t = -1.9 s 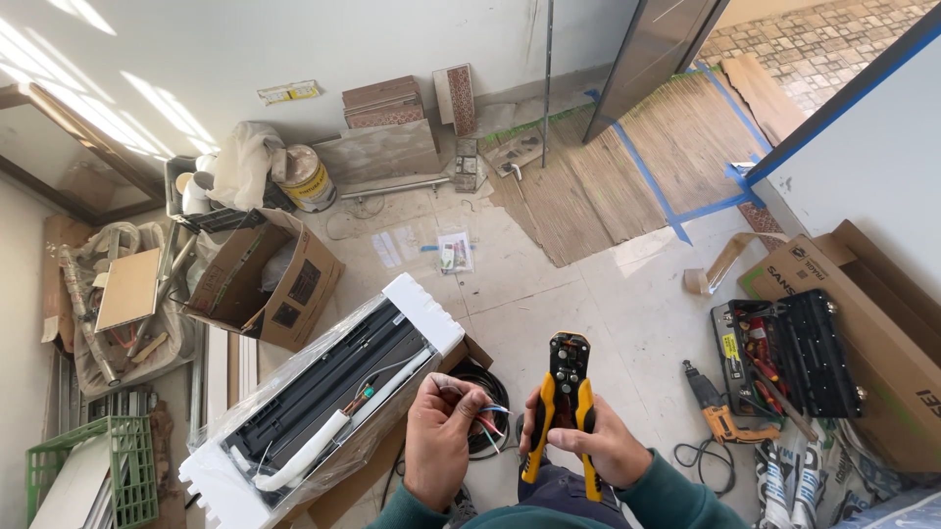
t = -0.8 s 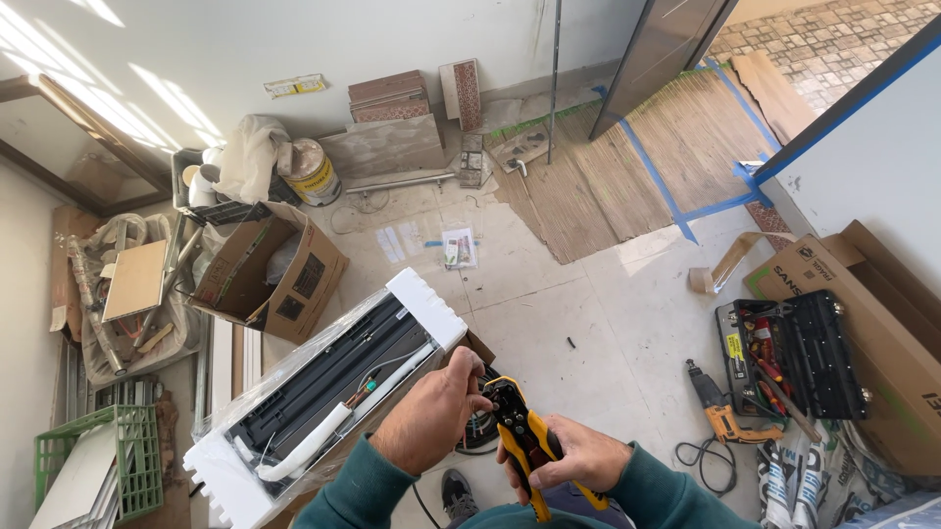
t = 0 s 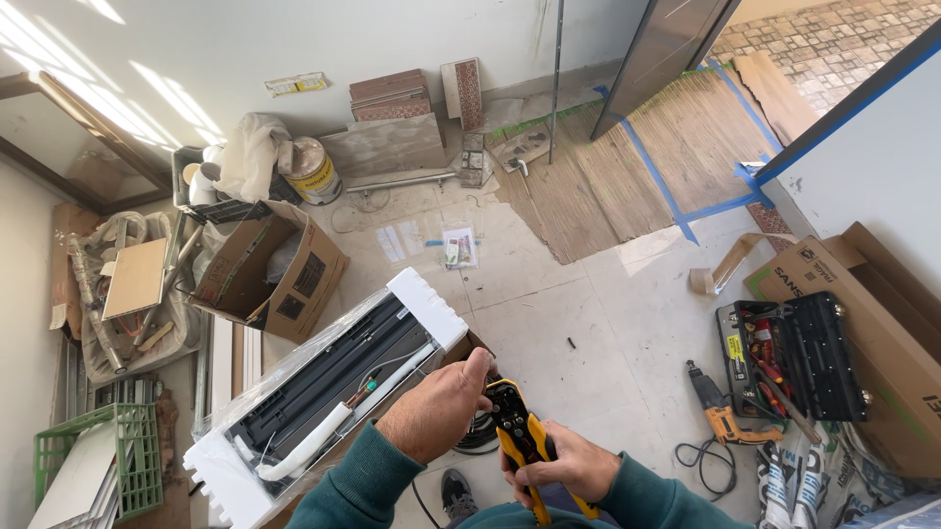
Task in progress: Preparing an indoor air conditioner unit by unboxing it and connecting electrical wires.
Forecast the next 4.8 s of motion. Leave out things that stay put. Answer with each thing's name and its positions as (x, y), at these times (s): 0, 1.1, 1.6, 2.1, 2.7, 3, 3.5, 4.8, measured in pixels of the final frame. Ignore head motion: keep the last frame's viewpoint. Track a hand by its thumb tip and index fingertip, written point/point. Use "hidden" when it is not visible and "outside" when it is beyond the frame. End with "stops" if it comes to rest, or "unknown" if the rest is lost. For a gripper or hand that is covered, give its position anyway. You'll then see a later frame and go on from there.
yellow and black wire stripper: (525, 439) (527, 425) outside outside (565, 484) (498, 420) (463, 366) hidden
coiled black electrical cable: (479, 419) (468, 408) (456, 402) (453, 400) (449, 396) (435, 377) (431, 358) hidden
left hand: (484, 388)/(489, 371) (447, 383)/(441, 366) (412, 423)/(410, 408) unknown
right hand: (523, 476)/(508, 463) (515, 448)/(511, 430) outside outside (579, 490)/(573, 483) (500, 418)/(503, 414) (481, 368)/(479, 358) (704, 378)/(711, 375)

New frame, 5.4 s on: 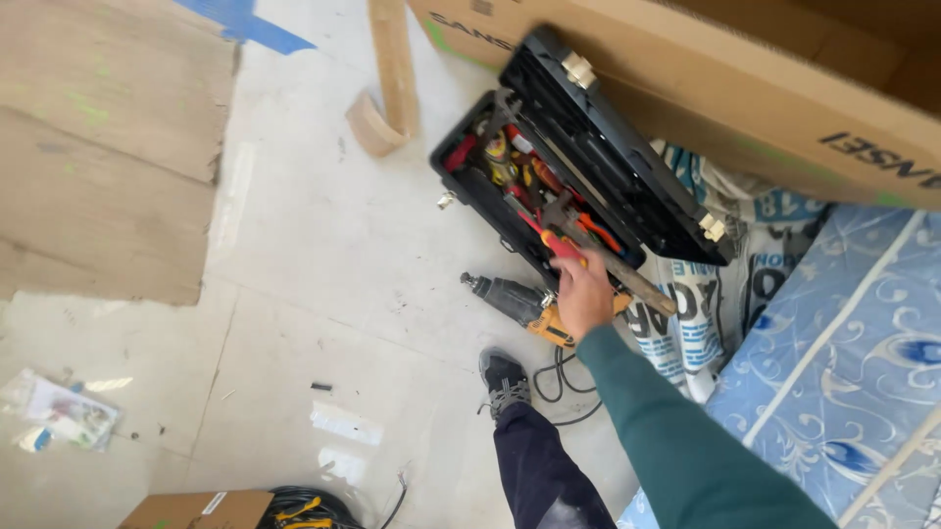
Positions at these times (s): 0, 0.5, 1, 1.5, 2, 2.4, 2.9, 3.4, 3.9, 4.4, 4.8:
red and yellow screwdriver: (550, 240) outside outside outside outside outside outside outside outside outside outside
white foam end cap: outside outside outside outside outside outside outside (143, 451) outside stops
right hand: (564, 273)/(555, 264) outside/(455, 504) outside outside outside outside outside outside outside outside outside

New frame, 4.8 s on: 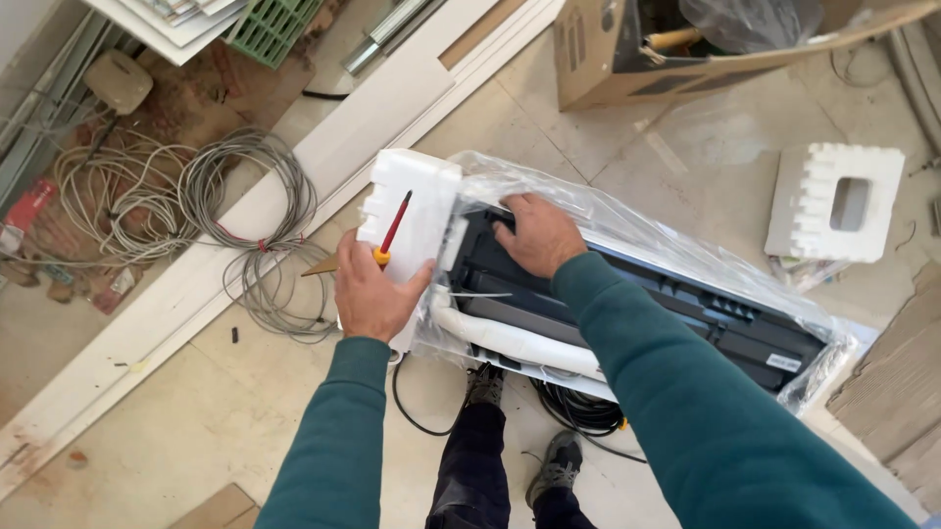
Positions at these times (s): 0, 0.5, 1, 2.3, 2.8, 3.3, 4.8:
red and yellow screwdriver: (385, 250) (407, 263) (287, 230) (324, 239) (318, 248) (314, 255) outside
white indoor air conditioner unit: (617, 301) (631, 288) (622, 278) (569, 298) (530, 267) (572, 315) (900, 509)
white foam end cap: (404, 235) (410, 208) (286, 143) hidden hidden hidden (841, 92)
clear plastic wrapping bag: (632, 235) (632, 235) (486, 216) (585, 229) (558, 174) (560, 224) (840, 398)
left hand: (428, 268)/(375, 257) (436, 286)/(386, 266) (338, 242)/(278, 235) (350, 234)/(337, 244) unknown
right hand: (498, 228)/(508, 203) (507, 212)/(514, 199) (528, 208)/(526, 189) (833, 382)/(807, 371) (866, 305)/(839, 297) outside/(921, 296) outside

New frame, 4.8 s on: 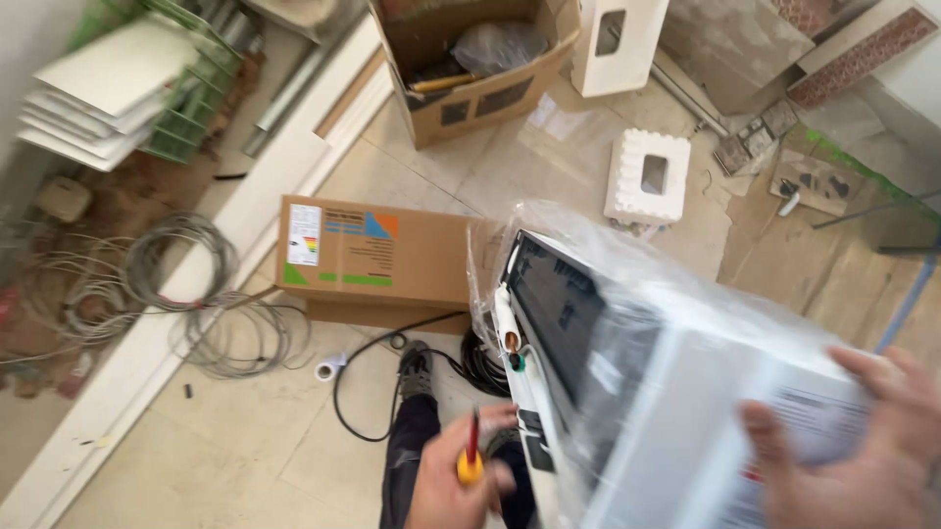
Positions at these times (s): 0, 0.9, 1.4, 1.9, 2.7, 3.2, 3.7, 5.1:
red and yellow screwdriver: (470, 458) hidden hidden hidden (264, 274) (185, 234) hidden (417, 321)
white indoor air conditioner unit: (647, 375) (331, 304) (358, 350) (447, 308) (441, 265) (442, 246) stops
clear plastic wrapping bag: (617, 309) (358, 278) (379, 311) (428, 286) (463, 255) (495, 210) (377, 298) hidden
small strip of blue tape: hidden (485, 324) (479, 363) (508, 312) (502, 292) stops
right hand: (740, 405)/(844, 364) (580, 246)/(592, 252) (583, 260)/(583, 265) (661, 273)/(662, 280) (659, 273)/(656, 278) (765, 191)/(728, 214) (447, 356)/(441, 339) (488, 315)/(499, 304)

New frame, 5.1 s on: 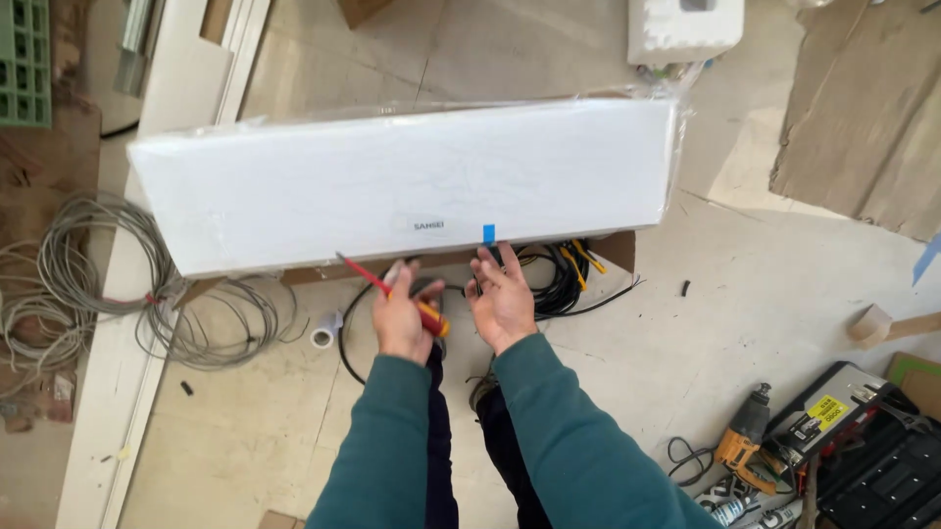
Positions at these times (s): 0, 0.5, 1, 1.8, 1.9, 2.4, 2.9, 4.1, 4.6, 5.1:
red and yellow screwdriver: (397, 297) (389, 280) (176, 282) (156, 278) (167, 274) (410, 295) (513, 323) (593, 313) (590, 305) (587, 315)
white indoor air conditioner unit: (412, 184) (412, 184) (411, 185) (409, 185) (414, 185) (423, 189) (434, 190) (422, 196) (426, 188) (439, 185)
small strip of blue tape: (488, 234) (488, 234) (488, 234) (488, 234) (488, 234) (488, 234) (488, 234) (503, 255) (498, 247) (500, 285)
left hand: (401, 272)/(404, 261) (373, 249)/(385, 264) (215, 258)/(186, 271) (202, 257)/(172, 273) (209, 253)/(173, 268) (402, 259)/(414, 260) (495, 311)/(526, 323) (455, 254)/(473, 260) (477, 251)/(476, 279) (488, 256)/(475, 285)
right hand: (488, 265)/(500, 240) (545, 244)/(553, 239) (654, 184)/(675, 194) (666, 158)/(676, 194) (667, 156)/(679, 196) (674, 172)/(686, 199) (521, 306)/(518, 289) (511, 277)/(528, 279) (496, 273)/(519, 283) (490, 309)/(515, 312)

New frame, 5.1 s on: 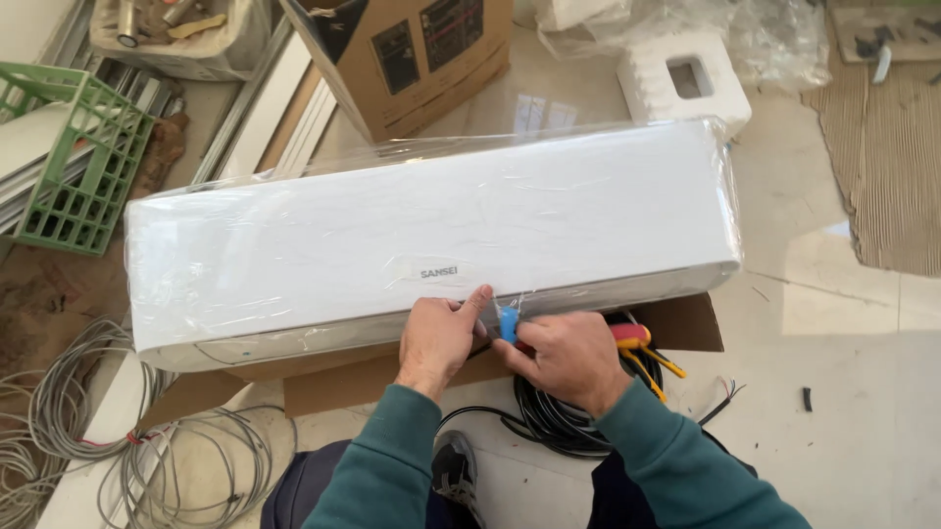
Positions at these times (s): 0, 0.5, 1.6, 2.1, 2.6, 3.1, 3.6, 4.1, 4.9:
red and yellow screwdriver: (625, 336) hidden (771, 288) (790, 198) (811, 396) (900, 471) (774, 446) (666, 504) outside
white indoor air conditioner unit: (434, 242) (406, 247) (412, 253) (397, 231) (373, 245) stops
small strip of blue tape: (507, 323) (511, 310) (480, 244) stops
left hand: (485, 283)/(477, 331) (484, 305)/(447, 333) (138, 276)/(126, 312) unknown
right hand: (494, 346)/(530, 352) (500, 324)/(505, 319) (735, 175)/(748, 223) (757, 75)/(794, 98) (795, 306)/(796, 325) outside (752, 423)/(737, 418) (648, 501)/(664, 488) outside

